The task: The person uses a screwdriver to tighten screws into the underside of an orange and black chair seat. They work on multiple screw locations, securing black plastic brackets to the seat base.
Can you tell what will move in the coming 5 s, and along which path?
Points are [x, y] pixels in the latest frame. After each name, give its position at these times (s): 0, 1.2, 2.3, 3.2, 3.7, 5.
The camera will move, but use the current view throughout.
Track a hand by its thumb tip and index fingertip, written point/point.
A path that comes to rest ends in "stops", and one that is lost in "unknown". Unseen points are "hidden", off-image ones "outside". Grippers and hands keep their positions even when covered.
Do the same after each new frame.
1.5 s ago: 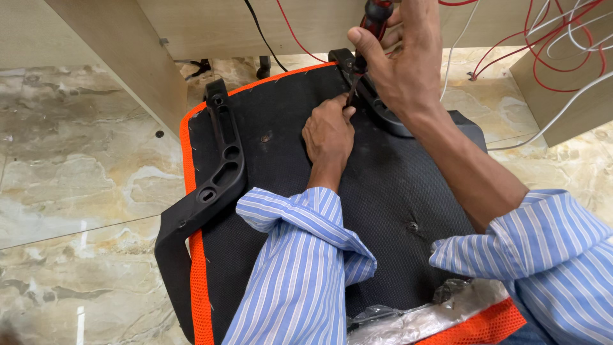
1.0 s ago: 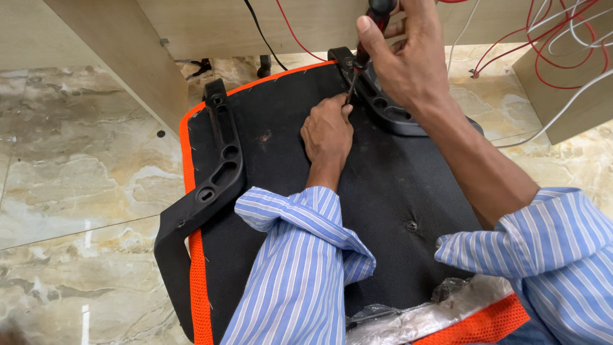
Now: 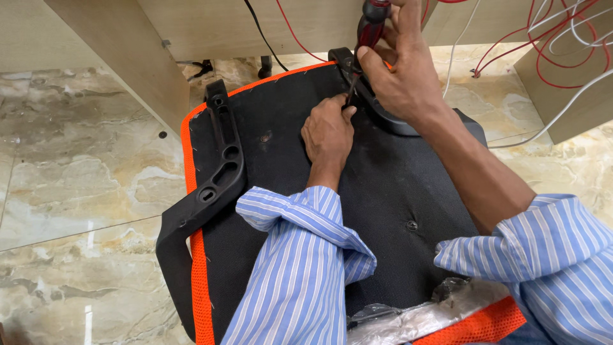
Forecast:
red and black screwdriver: [365, 45] [365, 42] [364, 42] [355, 47] [363, 46] [351, 47]
left hand: [352, 107]/[346, 97] [350, 107]/[345, 98] [343, 110]/[347, 97] [357, 101]/[343, 113] [354, 104]/[345, 108] [354, 107]/[341, 109]
right hand: [364, 50]/[381, 3] [364, 50]/outside [347, 47]/outside [364, 38]/[375, 0] [370, 43]/outside [349, 52]/[365, 13]

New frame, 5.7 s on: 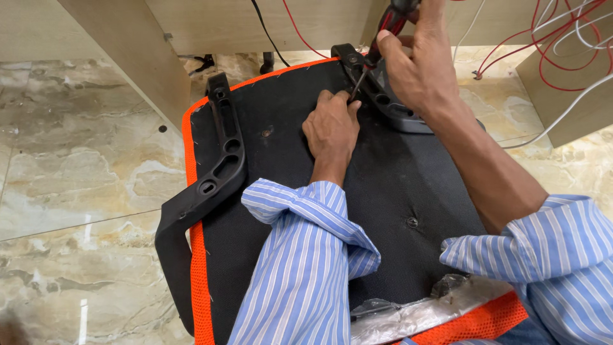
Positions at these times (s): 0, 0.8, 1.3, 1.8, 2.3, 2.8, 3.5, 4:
red and black screwdriver: [378, 42] [365, 49] [368, 45] [367, 44] [370, 43] [365, 44] [369, 40] [357, 44]
right hand: [385, 35]/outside [350, 66]/[378, 36] [368, 49]/[397, 8] [371, 44]/[396, 3] [368, 47]/outside [359, 53]/[379, 1] [362, 45]/outside [352, 52]/[365, 10]

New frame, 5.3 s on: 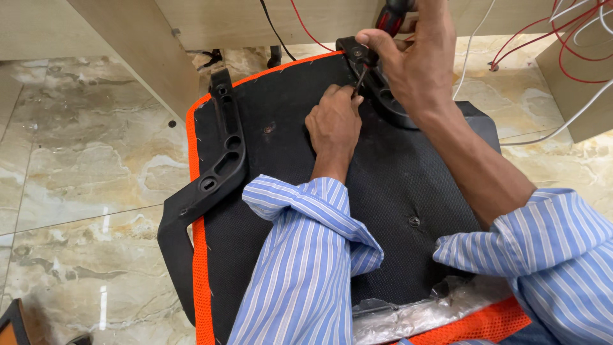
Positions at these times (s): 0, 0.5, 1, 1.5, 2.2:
red and black screwdriver: [380, 38] [386, 38] [371, 39] [368, 34] [382, 47]
right hand: [366, 38]/outside [374, 39]/outside [363, 44]/outside [360, 52]/outside [375, 58]/[403, 9]

